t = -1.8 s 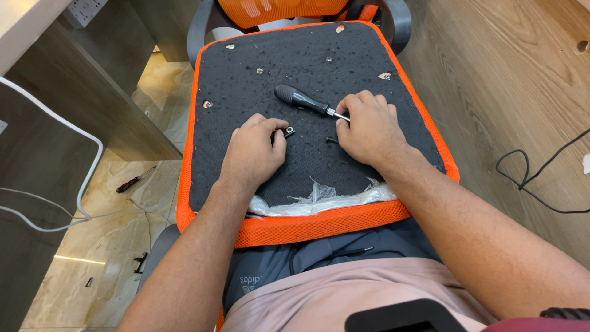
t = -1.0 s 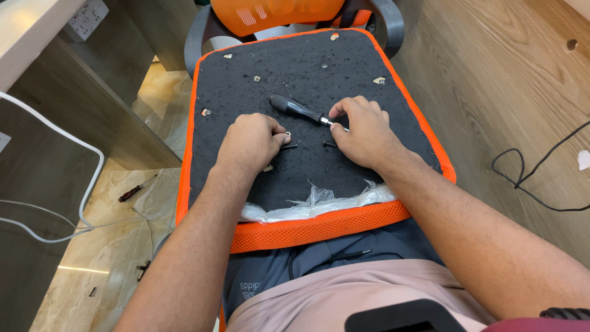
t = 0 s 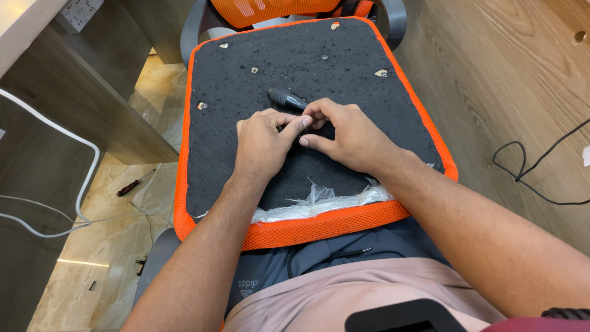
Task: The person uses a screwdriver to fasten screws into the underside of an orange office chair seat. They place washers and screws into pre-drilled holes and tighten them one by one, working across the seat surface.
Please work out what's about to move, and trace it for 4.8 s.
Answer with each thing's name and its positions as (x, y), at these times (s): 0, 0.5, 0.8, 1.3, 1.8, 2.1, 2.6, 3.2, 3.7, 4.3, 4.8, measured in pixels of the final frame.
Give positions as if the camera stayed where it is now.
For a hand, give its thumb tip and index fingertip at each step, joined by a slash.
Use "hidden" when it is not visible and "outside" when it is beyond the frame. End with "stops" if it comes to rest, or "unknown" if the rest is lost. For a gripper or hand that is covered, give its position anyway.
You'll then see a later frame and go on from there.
black screw: (290, 127) (292, 127) (291, 129) (296, 129) (303, 130) (303, 131) (303, 133) (303, 135) (301, 132) (304, 136) (305, 137)
small metal washer: (299, 124) (305, 122) (313, 116) (311, 123) (308, 126) (307, 127) (306, 130) (304, 133) (302, 130) (304, 134) (306, 136)
left hand: (307, 121)/(301, 121) (287, 117)/(290, 111) (288, 130)/(287, 125) (295, 137)/(288, 132) (302, 132)/(300, 132) (302, 131)/(301, 131) (300, 133)/(302, 130) (300, 137)/(301, 130) (297, 137)/(298, 121) stops
right hand: (303, 143)/(305, 117) (309, 130)/(310, 120) (316, 124)/(317, 118) (314, 131)/(316, 122) (311, 132)/(309, 122) (307, 138)/(305, 129) (309, 141)/(306, 130) (308, 138)/(301, 127) (306, 143)/(299, 127) (302, 145)/(299, 136) (305, 145)/(303, 134)

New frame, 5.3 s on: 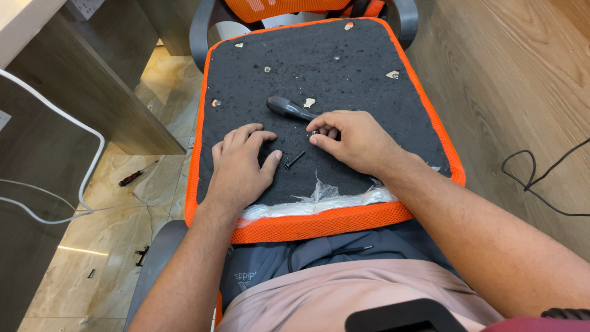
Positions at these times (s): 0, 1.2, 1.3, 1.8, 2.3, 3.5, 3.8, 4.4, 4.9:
black-handled screwdriver: (303, 113) (303, 113) (303, 113) (303, 113) (306, 94) (279, 72) (283, 81) (267, 82) (256, 84)
black screw: (314, 134) hidden hidden hidden (277, 156) (279, 150) (282, 152) hidden hidden
left hand: (278, 157)/(272, 137) (284, 160)/(280, 140) (284, 158)/(280, 142) (277, 157)/(276, 148) (278, 161)/(278, 150) (284, 153)/(280, 145) (284, 156)/(276, 147) stops
right hand: (314, 142)/(311, 130) (281, 153)/(283, 150) (282, 152)/(285, 150) (327, 114)/(330, 83) (330, 106)/(333, 101) (281, 106)/(273, 112) (286, 111)/(277, 113) (275, 116)/(269, 118) (268, 120)/(267, 117)

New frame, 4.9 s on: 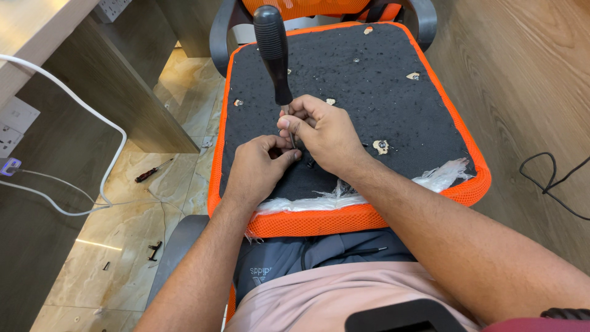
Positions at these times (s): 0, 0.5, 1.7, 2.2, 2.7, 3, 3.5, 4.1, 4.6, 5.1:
black-handled screwdriver: (280, 83) (280, 87) (284, 79) (292, 76) (286, 78) (289, 78) (281, 85) (281, 86) (283, 85) (289, 87)
right hand: (284, 120)/(283, 117) (282, 125)/(284, 120) (284, 94)/(267, 71) (284, 92)/(279, 76) (285, 92)/(274, 77) (284, 89)/(274, 71) (278, 99)/(270, 82) (277, 102)/(265, 82) (281, 101)/(267, 79) (279, 105)/(269, 70)

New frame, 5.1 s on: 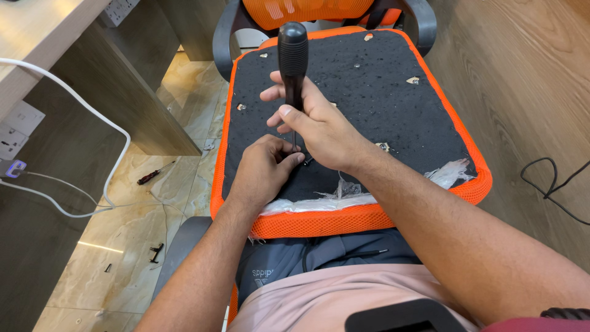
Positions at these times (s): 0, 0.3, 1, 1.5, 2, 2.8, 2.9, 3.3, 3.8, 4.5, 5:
black-handled screwdriver: (293, 89) (295, 85) (283, 84) (291, 85) (282, 89) (301, 88) (300, 86) (298, 89) (289, 88) (306, 82) (300, 92)
left hand: (301, 158)/(295, 154) (301, 158)/(296, 152) (300, 157)/(296, 151) (300, 158)/(296, 151) (300, 158)/(295, 153) (304, 160)/(289, 155) (303, 160)/(290, 154) (303, 160)/(291, 150) (282, 154)/(287, 141) (293, 158)/(291, 153) (302, 158)/(293, 155)
right hand: (283, 107)/(274, 73) (279, 109)/(285, 92) (284, 100)/(274, 79) (287, 100)/(275, 76) (281, 111)/(277, 85) (290, 131)/(287, 124) (293, 125)/(283, 122) (289, 132)/(285, 127) (286, 134)/(286, 128) (300, 122)/(296, 119) (297, 129)/(288, 128)

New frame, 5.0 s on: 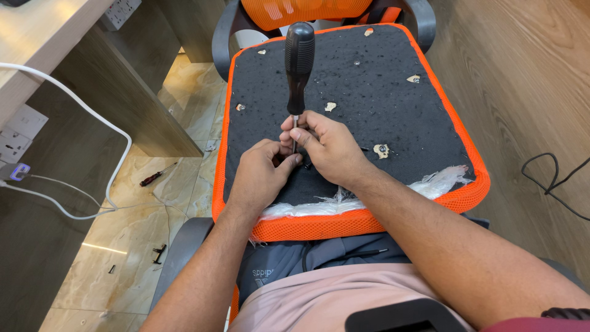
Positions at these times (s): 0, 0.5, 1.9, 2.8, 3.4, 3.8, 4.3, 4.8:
black-handled screwdriver: (297, 93) (282, 99) (295, 90) (291, 95) (290, 90) (295, 92) (288, 95) (300, 93)

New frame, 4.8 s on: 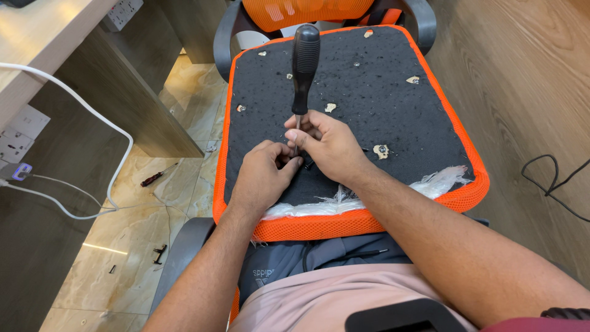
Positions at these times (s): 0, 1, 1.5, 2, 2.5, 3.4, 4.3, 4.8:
black-handled screwdriver: (301, 94) (296, 100) (293, 94) (301, 97) (290, 96) (293, 99) stops
right hand: (292, 134)/(288, 129) (288, 139)/(286, 130) (292, 134)/(285, 131) (293, 133)/(282, 130) (291, 135)/(283, 135) (290, 140)/(287, 137) (289, 140)/(285, 137) (289, 116)/(278, 100)

